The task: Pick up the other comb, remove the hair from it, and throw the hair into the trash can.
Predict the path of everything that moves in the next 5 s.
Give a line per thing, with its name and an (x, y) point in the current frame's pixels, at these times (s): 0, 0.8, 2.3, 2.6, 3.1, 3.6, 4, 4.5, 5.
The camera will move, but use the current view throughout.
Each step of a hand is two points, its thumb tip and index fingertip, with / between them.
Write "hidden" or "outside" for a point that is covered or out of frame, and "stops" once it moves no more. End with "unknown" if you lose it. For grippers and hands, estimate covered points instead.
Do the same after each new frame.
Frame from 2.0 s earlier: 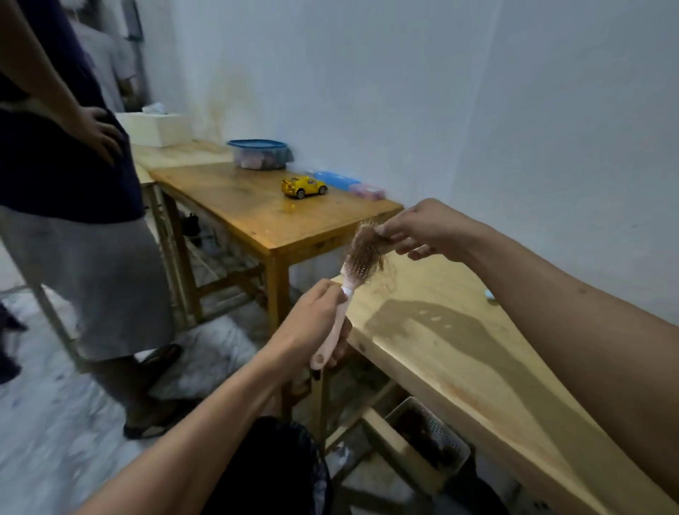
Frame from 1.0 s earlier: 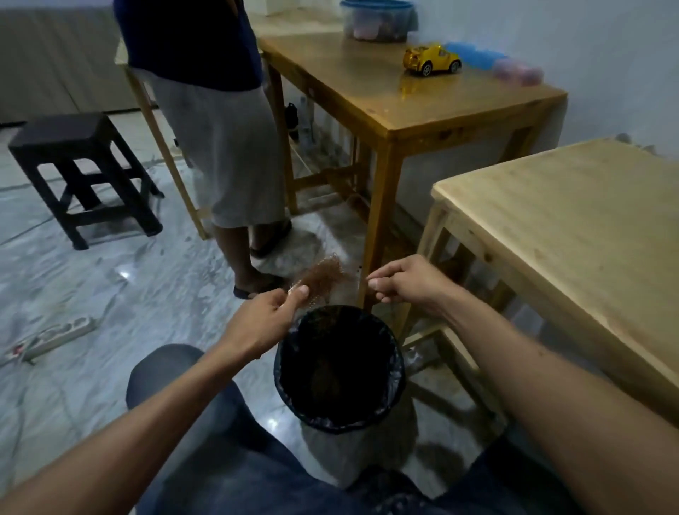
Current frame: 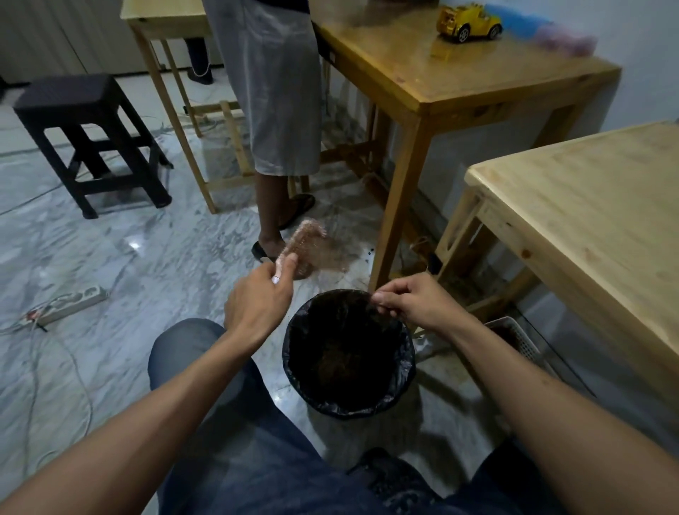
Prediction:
pale pink hairbrush: (285, 260) (311, 275) (285, 257) (324, 271) (285, 258) (322, 266) (292, 256) (326, 259) (332, 266)
clump of brown hair: (320, 253) (341, 265) (354, 316) (347, 362) (361, 328) (351, 355) (356, 331) (354, 343) (354, 343)
left hand: (293, 251)/(280, 287) (323, 269)/(299, 300) (287, 277)/(289, 284) (315, 292)/(313, 295) (287, 285)/(279, 293) (311, 290)/(308, 292) (290, 282)/(285, 292) (316, 281)/(312, 285) (318, 285)/(316, 286)
right hand: (373, 295)/(372, 303) (376, 289)/(376, 297) (404, 296)/(397, 300) (355, 291)/(366, 259) (373, 290)/(372, 296) (353, 268)/(356, 260) (376, 301)/(376, 305) (364, 272)/(359, 277) (363, 267)/(365, 249)

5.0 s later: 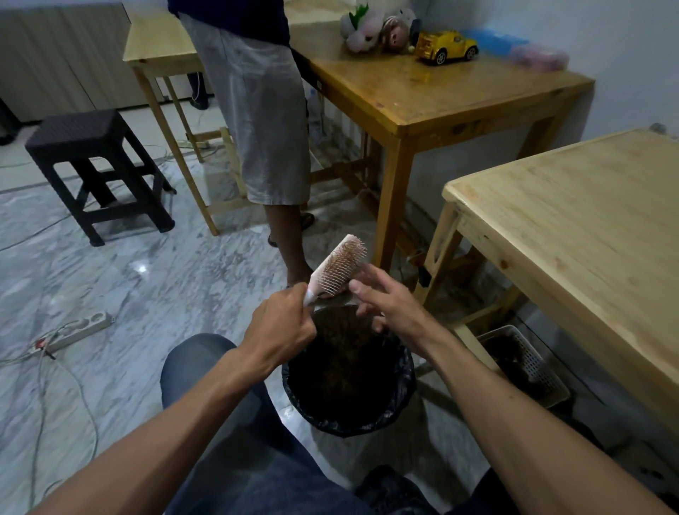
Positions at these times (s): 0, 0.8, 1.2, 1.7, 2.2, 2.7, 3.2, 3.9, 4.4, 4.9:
pale pink hairbrush: (321, 284) (312, 282) (290, 274) (320, 283) (305, 281) (302, 270) (273, 266) (304, 271) (305, 277) (287, 275)
left hand: (308, 303)/(307, 304) (299, 309)/(298, 304) (276, 299)/(272, 299) (305, 311)/(301, 304) (290, 308)/(289, 305) (289, 299)/(287, 296) (262, 290)/(259, 289) (287, 301)/(287, 288) (281, 306)/(282, 287) (268, 304)/(267, 291)
right hand: (350, 284)/(354, 266) (352, 286)/(363, 264) (367, 324)/(362, 331) (343, 293)/(343, 279) (355, 318)/(353, 311) (347, 303)/(343, 304) (362, 327)/(357, 329) (348, 283)/(345, 289) (348, 266)/(363, 246) (357, 298)/(352, 298)

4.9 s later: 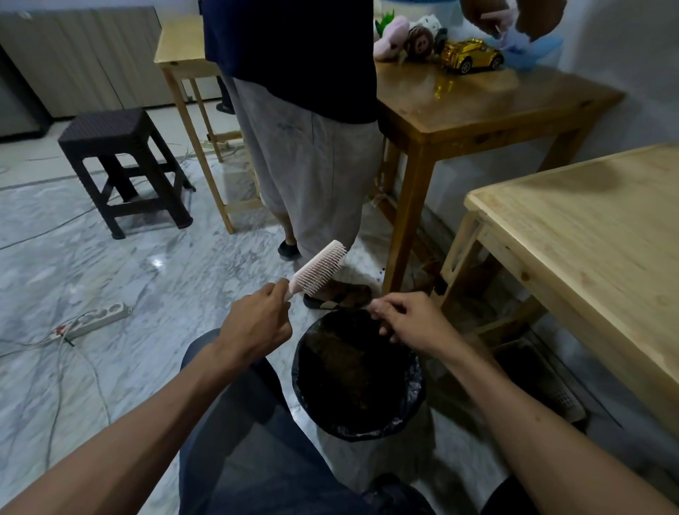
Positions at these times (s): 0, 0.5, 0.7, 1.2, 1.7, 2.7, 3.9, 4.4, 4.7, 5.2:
pale pink hairbrush: (304, 276) (323, 276) (313, 273) (325, 267) (331, 269) (319, 259) (303, 268) (332, 273) (319, 267) (296, 267)
left hand: (284, 304)/(284, 291) (293, 306)/(299, 283) (281, 306)/(287, 278) (294, 301)/(300, 271) (298, 299)/(307, 269) (297, 289)/(303, 259) (288, 288)/(286, 279) (314, 300)/(314, 283) (303, 292)/(303, 277) (281, 286)/(281, 275)
right hand: (372, 302)/(367, 302) (370, 282)/(365, 289) (372, 298)/(366, 302) (363, 287)/(362, 289) (345, 285)/(356, 271) (356, 329)/(361, 276) (373, 332)/(351, 305) (332, 284)/(330, 288) (349, 288)/(348, 293) (382, 314)/(378, 326)

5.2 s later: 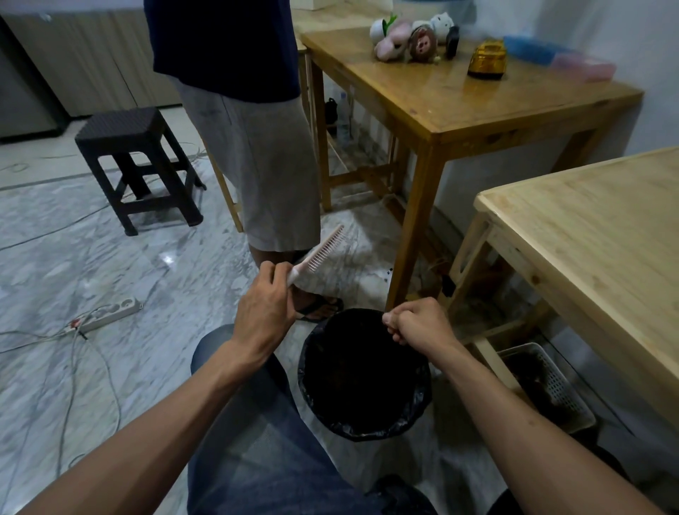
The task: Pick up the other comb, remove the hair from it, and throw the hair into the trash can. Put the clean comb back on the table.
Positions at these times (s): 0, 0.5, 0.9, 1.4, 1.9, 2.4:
pale pink hairbrush: (303, 265) (319, 261) (322, 260) (362, 234) (559, 186) outside
left hand: (288, 284)/(288, 273) (303, 285)/(301, 271) (309, 287)/(306, 272) (350, 262)/(348, 246) (539, 231)/(536, 191) outside
right hand: (389, 314)/(384, 327) (378, 307)/(380, 315) (378, 284)/(376, 310) (387, 224)/(394, 219) (601, 166)/(595, 172) outside

